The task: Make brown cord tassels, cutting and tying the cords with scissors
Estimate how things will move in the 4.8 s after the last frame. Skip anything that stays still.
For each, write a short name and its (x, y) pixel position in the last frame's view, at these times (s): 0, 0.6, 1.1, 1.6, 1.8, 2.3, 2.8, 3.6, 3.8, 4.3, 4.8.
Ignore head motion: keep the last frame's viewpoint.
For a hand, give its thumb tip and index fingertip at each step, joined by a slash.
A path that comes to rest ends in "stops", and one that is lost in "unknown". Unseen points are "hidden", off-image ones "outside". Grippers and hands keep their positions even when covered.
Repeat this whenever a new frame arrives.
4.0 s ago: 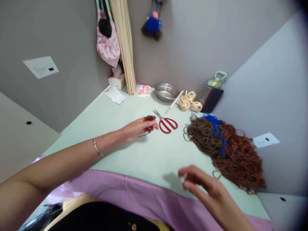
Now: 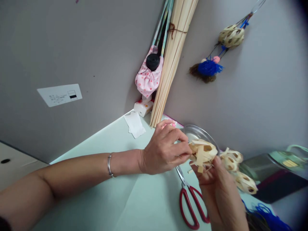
brown cord tassel: (162, 174) (163, 174) (166, 168) (169, 163) (170, 170) (180, 176) hidden hidden hidden (197, 177) (167, 179)
woven bamboo ball with loose strip ends: (203, 155) (202, 157) (203, 143) (212, 152) (213, 150) (212, 151) (214, 154) (214, 149) (214, 149) (220, 151) (208, 152)
left hand: (190, 151)/(188, 154) (184, 152)/(191, 159) (190, 147)/(187, 140) (191, 146)/(194, 148) (194, 152)/(200, 150) (197, 166)/(200, 155) (211, 192)/(211, 171) (206, 180)/(211, 162) (207, 177)/(212, 160) (194, 159)/(194, 150) (203, 160)/(194, 137)
right hand: (210, 154)/(203, 144) (210, 152)/(199, 144) (203, 158)/(206, 151) (202, 168)/(198, 157) (198, 163)/(198, 151) (198, 161)/(198, 154) (203, 160)/(203, 162) (203, 161)/(202, 157) (204, 160)/(204, 156) (209, 159)/(210, 159) (199, 163)/(196, 162)

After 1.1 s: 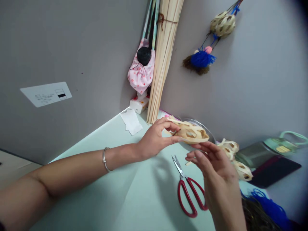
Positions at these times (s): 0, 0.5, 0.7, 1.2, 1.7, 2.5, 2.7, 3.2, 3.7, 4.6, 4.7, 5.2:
brown cord tassel: (161, 162) (164, 156) (166, 163) (176, 168) hidden hidden hidden (192, 168) (163, 172) (177, 167) (170, 167) (177, 168)
woven bamboo ball with loose strip ends: (192, 133) (199, 141) (200, 138) (201, 140) (202, 142) (201, 137) (202, 137) (208, 139) (195, 141) (190, 141) (190, 140) (193, 142)
left hand: (184, 140)/(181, 133) (184, 138)/(188, 140) (187, 144)/(193, 141) (191, 157)/(195, 146) (204, 180)/(205, 161) (199, 169)/(204, 152) (200, 166)/(205, 150) (187, 150)/(188, 142) (196, 150)/(188, 129) (189, 149)/(184, 131) (189, 149)/(183, 131) (193, 150)/(186, 133)
right hand: (197, 149)/(200, 142) (196, 158)/(192, 148) (192, 154)/(193, 143) (193, 152)/(193, 146) (197, 151)/(197, 153) (198, 151)/(196, 148) (198, 151)/(198, 147) (203, 150)/(204, 149) (193, 154)/(191, 153) (188, 153)/(186, 151) (187, 153)/(185, 150) (187, 152)/(185, 154)

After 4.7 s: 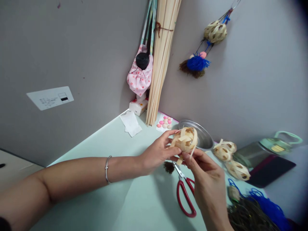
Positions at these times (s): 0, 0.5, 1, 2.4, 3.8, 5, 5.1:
brown cord tassel: (169, 167) (175, 168) (170, 164) (173, 154) (212, 172) (206, 162) (205, 161)
woven bamboo ball with loose strip ends: (186, 140) (188, 141) (190, 140) (199, 117) (239, 146) (229, 159) (229, 160)
left hand: (186, 149)/(181, 132) (190, 149)/(184, 133) (189, 142)/(185, 131) (187, 132)/(189, 115) (186, 143)/(188, 139) (171, 154)/(170, 152) (169, 158)/(167, 155)
right hand: (184, 153)/(182, 150) (184, 152)/(183, 154) (189, 153)/(188, 151) (202, 151)/(198, 144) (227, 158)/(221, 164) unknown

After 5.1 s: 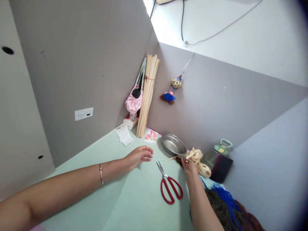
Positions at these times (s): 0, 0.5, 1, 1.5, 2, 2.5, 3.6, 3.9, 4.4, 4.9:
woven bamboo ball with loose strip ends: (192, 157) (187, 162) stops
long olive-brown cord: hidden hidden hidden hidden (188, 197) (193, 195) (184, 182) (171, 159) (146, 141) (144, 146)
left hand: (153, 153)/(153, 153) (149, 167)/(149, 167) (149, 173)/(150, 174) (173, 191)/(171, 193) (189, 200)/(182, 204) (183, 195)/(184, 196) (180, 172)/(175, 174) (155, 123)/(153, 128) (122, 100)/(122, 100) (127, 99)/(127, 102)

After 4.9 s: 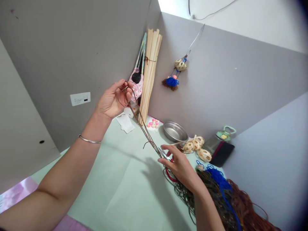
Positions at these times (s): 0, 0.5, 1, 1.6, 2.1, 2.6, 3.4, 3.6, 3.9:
long olive-brown cord: (146, 130) (149, 114) (194, 167) (163, 125) (134, 105) (129, 121) (195, 175) (192, 163) (179, 148)
left hand: (125, 80)/(125, 83) (121, 82)/(119, 85) (145, 106)/(145, 101) (146, 100)/(146, 106) (97, 67)/(108, 68) (108, 69)/(108, 78) (196, 177)/(191, 179) (190, 152)/(186, 158) (184, 130)/(180, 137)
right hand: (160, 157)/(161, 148) (180, 146)/(175, 147) (200, 146)/(194, 148) (185, 172)/(189, 183) (215, 192)/(214, 187) (198, 202)/(191, 201) (199, 179)/(198, 180) (199, 176)/(193, 173) (173, 169)/(170, 161)

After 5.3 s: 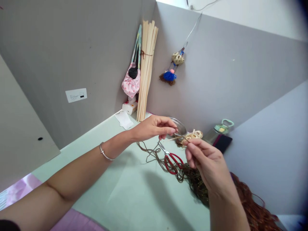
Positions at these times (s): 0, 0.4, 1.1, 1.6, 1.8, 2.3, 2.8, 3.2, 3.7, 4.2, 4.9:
long olive-brown cord: (180, 135) (179, 139) (185, 136) (178, 142) (178, 141) (181, 137) (182, 140) (181, 140) (163, 118) (166, 162) (167, 137)
left hand: (178, 132)/(178, 132) (182, 137)/(181, 138) (181, 151)/(181, 153) (175, 146)/(176, 149) (172, 140)/(173, 142) (177, 129)/(177, 124) (182, 145)/(190, 138) (180, 128)/(175, 138) (116, 82)/(117, 86) (183, 153)/(177, 157) (132, 104)/(133, 99)
right hand: (187, 143)/(185, 145) (183, 145)/(181, 133) (192, 142)/(191, 142) (182, 143)/(181, 148) (182, 144)/(182, 148) (187, 144)/(186, 148) (188, 145)/(187, 149) (185, 147)/(182, 152) (213, 147)/(209, 153) (186, 148)/(193, 164) (203, 148)/(201, 157)

